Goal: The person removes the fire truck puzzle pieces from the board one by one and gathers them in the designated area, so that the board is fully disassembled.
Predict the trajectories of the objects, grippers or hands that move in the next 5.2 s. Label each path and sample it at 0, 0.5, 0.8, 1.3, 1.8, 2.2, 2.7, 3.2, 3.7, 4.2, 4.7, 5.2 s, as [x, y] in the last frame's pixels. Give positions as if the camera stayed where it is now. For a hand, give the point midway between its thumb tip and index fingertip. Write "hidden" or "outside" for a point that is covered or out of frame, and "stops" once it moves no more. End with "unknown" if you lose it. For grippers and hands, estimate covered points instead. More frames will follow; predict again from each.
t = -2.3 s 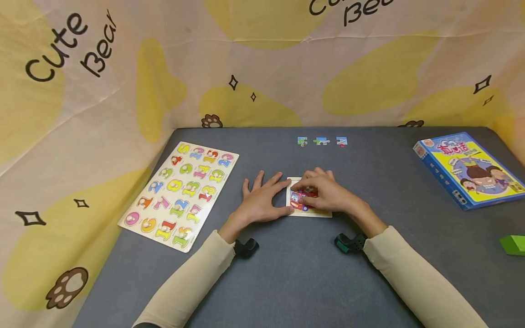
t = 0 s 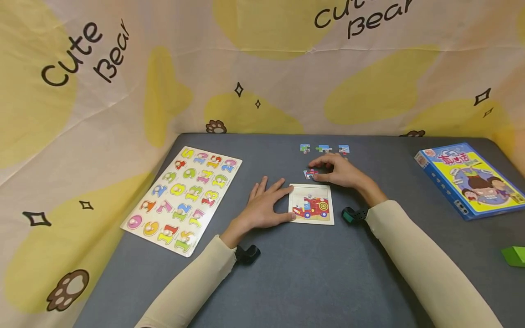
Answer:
pink and blue puzzle piece: [311, 174] [308, 169] [306, 164] stops
right hand: [309, 172] [307, 169] [304, 164] [304, 162] [305, 161] [314, 177] [312, 200] [309, 202] stops

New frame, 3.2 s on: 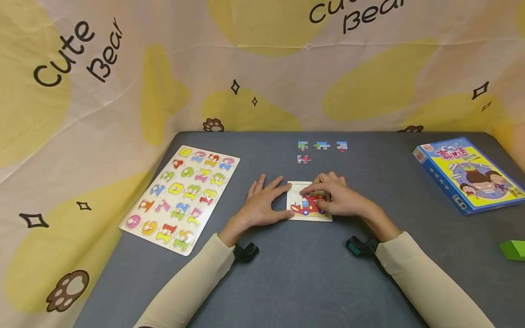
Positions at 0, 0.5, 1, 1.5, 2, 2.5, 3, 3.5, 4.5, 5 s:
red and blue puzzle piece: [309, 200] [309, 200] [309, 200] [309, 200] [310, 201] [310, 200] [311, 200] [312, 193] [322, 166] [322, 163]
right hand: [307, 200] [307, 200] [307, 199] [307, 198] [306, 200] [304, 201] [305, 200] [309, 192] [319, 164] [319, 160]

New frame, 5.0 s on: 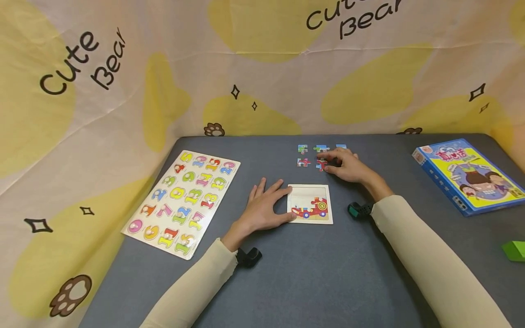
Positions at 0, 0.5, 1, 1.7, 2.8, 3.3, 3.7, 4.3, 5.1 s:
right hand: [319, 162] [322, 164] [321, 162] [324, 166] [317, 204] stops

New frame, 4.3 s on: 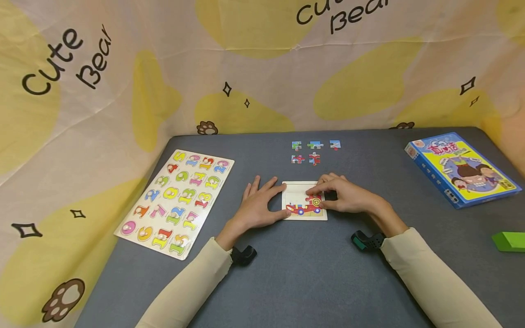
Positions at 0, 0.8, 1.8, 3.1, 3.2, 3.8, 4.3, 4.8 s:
red puzzle piece with yellow hose reel: [315, 200] [315, 198] [333, 168] [333, 159] stops
right hand: [310, 201] [310, 199] [331, 167] [335, 160] [335, 160] stops

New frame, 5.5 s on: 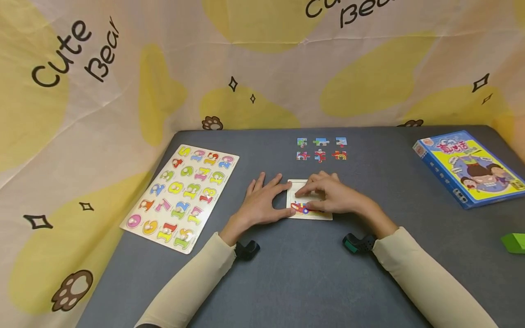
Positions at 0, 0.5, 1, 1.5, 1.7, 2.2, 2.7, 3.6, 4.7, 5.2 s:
red and cream corner puzzle piece: [297, 209] [297, 209] [297, 208] [298, 207] [298, 206] [298, 206] [301, 197] [307, 170] stops
right hand: [300, 202] [298, 205] [298, 206] [297, 205] [296, 208] [295, 209] [299, 201] [305, 171] [303, 173] [307, 177]

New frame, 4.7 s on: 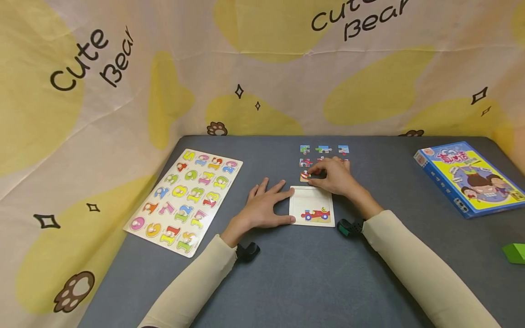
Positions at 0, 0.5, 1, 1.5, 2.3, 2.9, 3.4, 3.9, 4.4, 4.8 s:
red puzzle piece with blue wheel: [310, 216] [310, 216] [310, 216] [310, 216] [311, 217] [311, 216] [311, 216] [311, 214] [313, 208] [319, 198]
right hand: [306, 179] [310, 183] [311, 208] [310, 214] [311, 215] [310, 215] [309, 218] [309, 216] [310, 208] [317, 199]

